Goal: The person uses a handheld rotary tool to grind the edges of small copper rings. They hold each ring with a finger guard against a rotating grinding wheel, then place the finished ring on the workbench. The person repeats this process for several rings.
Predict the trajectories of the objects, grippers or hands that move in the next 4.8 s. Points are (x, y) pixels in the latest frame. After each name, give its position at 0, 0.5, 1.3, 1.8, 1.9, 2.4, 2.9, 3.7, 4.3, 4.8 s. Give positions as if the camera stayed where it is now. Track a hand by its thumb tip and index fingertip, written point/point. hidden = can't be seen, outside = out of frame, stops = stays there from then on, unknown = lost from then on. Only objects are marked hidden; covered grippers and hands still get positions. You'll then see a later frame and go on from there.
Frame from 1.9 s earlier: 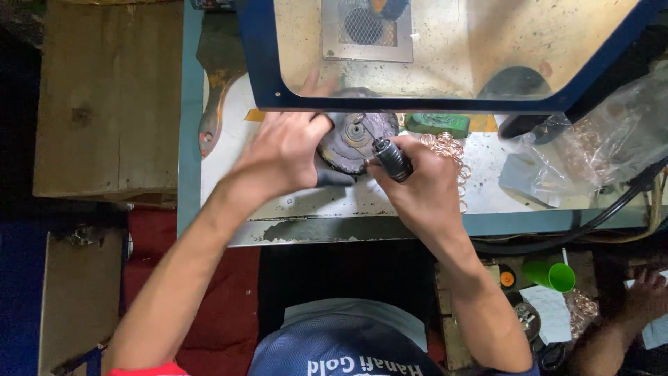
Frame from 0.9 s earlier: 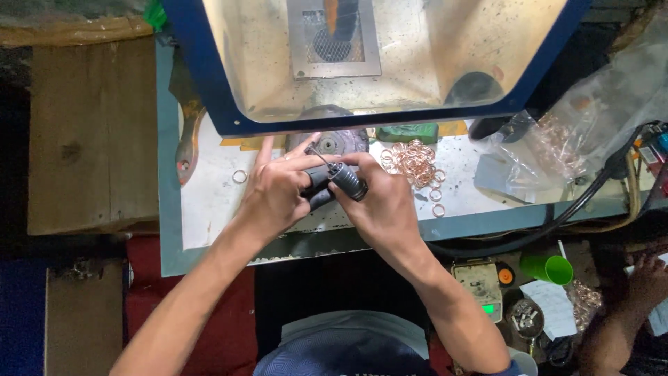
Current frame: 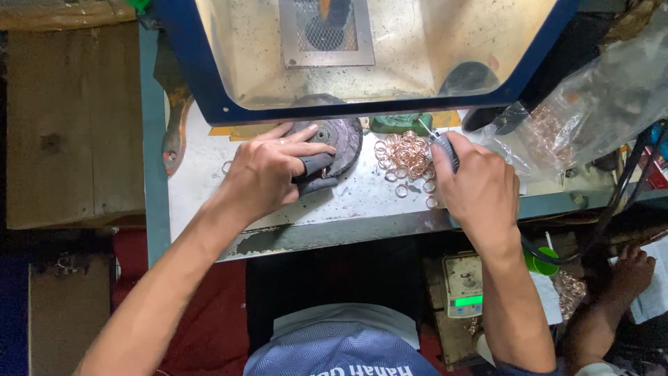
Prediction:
handheld rotary tool: (446, 151) (446, 150) (358, 191) stops
right hand: (435, 146)/(447, 139) (434, 150)/(443, 133) (351, 198)/(354, 175) (352, 195)/(355, 175) (353, 195)/(355, 175) (353, 199)/(356, 177) stops

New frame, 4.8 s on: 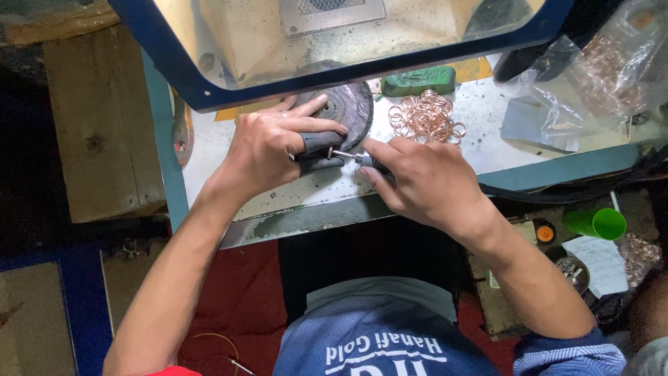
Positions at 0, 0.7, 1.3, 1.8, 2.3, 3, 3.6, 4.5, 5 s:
handheld rotary tool: (372, 162) (372, 162) (375, 165) (474, 163) (469, 165) (391, 169) (355, 133) (394, 170) (472, 112)
small copper ring: (331, 153) (331, 153) (332, 152) (311, 157) (251, 156) hidden hidden hidden hidden
left hand: (334, 156)/(338, 147) (334, 157)/(337, 147) (330, 155)/(333, 145) (311, 164)/(311, 153) (263, 173)/(235, 170) (248, 162)/(237, 181) (331, 159)/(318, 161) (311, 156)/(327, 156) (308, 157)/(325, 151)
right hand: (370, 170)/(365, 146) (371, 171)/(366, 148) (373, 177)/(371, 149) (452, 167)/(466, 136) (450, 174)/(463, 143) (386, 171)/(383, 156) (339, 145)/(345, 124) (372, 186)/(393, 154) (457, 110)/(475, 100)

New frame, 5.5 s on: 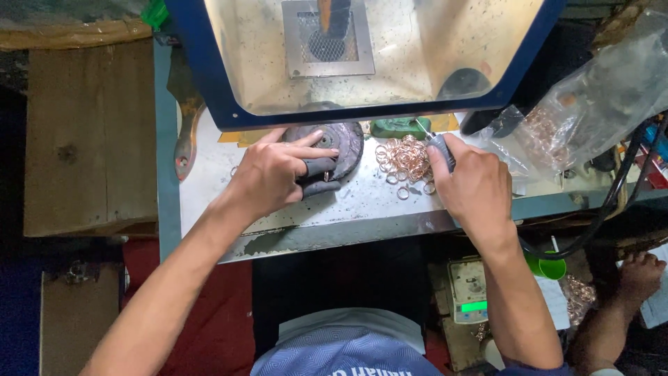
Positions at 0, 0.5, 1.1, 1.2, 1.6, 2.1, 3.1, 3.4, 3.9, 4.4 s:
handheld rotary tool: (441, 151) (383, 195) (358, 189) stops
right hand: (431, 149)/(442, 142) (372, 201)/(376, 182) (357, 197)/(356, 179) stops

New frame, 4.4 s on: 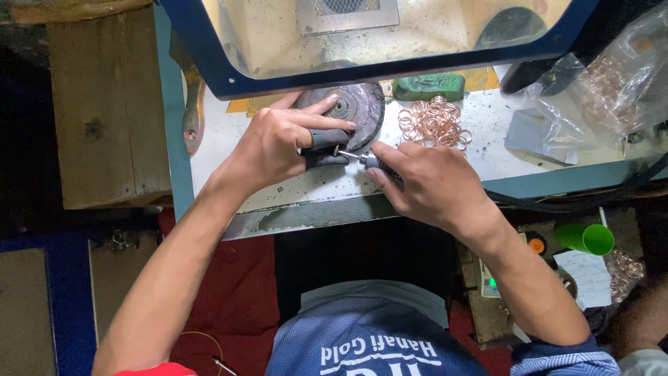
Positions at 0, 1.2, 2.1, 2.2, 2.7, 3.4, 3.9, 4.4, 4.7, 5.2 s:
handheld rotary tool: (378, 163) (376, 161) (376, 161) (376, 160) (375, 162) (494, 155) (435, 162) (392, 152) (358, 136) (349, 146)
small copper ring: (336, 150) (335, 151) (335, 151) (334, 150) (334, 151) (302, 158) (277, 146) (277, 146) hidden hidden
left hand: (335, 155)/(342, 147) (338, 157)/(342, 148) (336, 157)/(341, 148) (338, 156)/(343, 147) (336, 155)/(341, 145) (305, 164)/(303, 152) (277, 162)/(240, 174) (271, 176)/(273, 186) (308, 166)/(318, 179) (323, 154)/(331, 153)
right hand: (377, 169)/(371, 148) (378, 169)/(374, 150) (377, 169)/(371, 148) (378, 169)/(373, 148) (376, 175)/(376, 151) (473, 164)/(488, 134) (427, 170)/(435, 143) (387, 153)/(394, 141) (350, 145)/(362, 122) (343, 156)/(354, 138)

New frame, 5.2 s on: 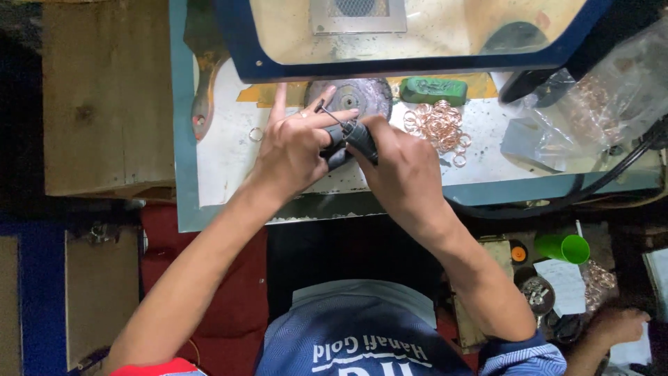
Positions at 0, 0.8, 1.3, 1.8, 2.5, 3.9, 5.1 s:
handheld rotary tool: (360, 140) (478, 119) (464, 132) (385, 161) stops
left hand: (330, 148)/(339, 147) (343, 151)/(344, 141) (311, 142)/(316, 167) (308, 140)/(307, 165) (340, 147)/(347, 144) (335, 144)/(346, 142) (339, 146)/(353, 140)
right hand: (353, 150)/(366, 133) (465, 118)/(480, 107) (449, 137)/(460, 111) (379, 171)/(381, 139) (381, 173)/(385, 156) (384, 169)/(382, 148) (385, 170)/(380, 148)

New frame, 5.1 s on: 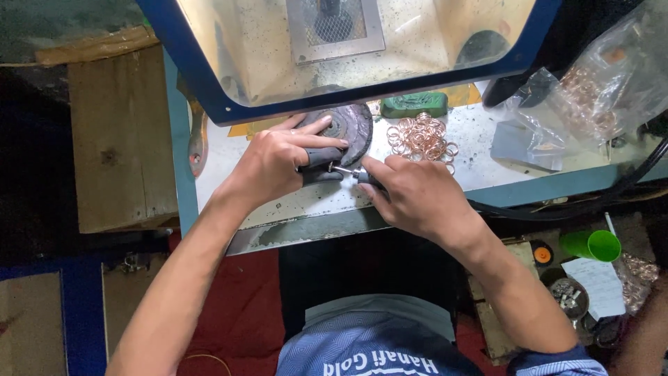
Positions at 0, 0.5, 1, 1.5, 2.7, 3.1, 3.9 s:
handheld rotary tool: (368, 179) (369, 176) (368, 177) (446, 175) (424, 180) (375, 162) (343, 156)
small copper ring: (331, 167) (330, 167) (331, 168) (331, 170) hidden (276, 171) hidden
left hand: (325, 167)/(337, 161) (327, 170)/(338, 160) (330, 171)/(339, 160) (324, 164)/(332, 162) (296, 175)/(283, 159) (281, 178)/(269, 168) (320, 172)/(329, 164)
right hand: (370, 187)/(365, 165) (369, 185)/(365, 160) (370, 187)/(364, 162) (429, 187)/(435, 153) (419, 182)/(412, 164) (368, 171)/(367, 155) (334, 169)/(336, 134)

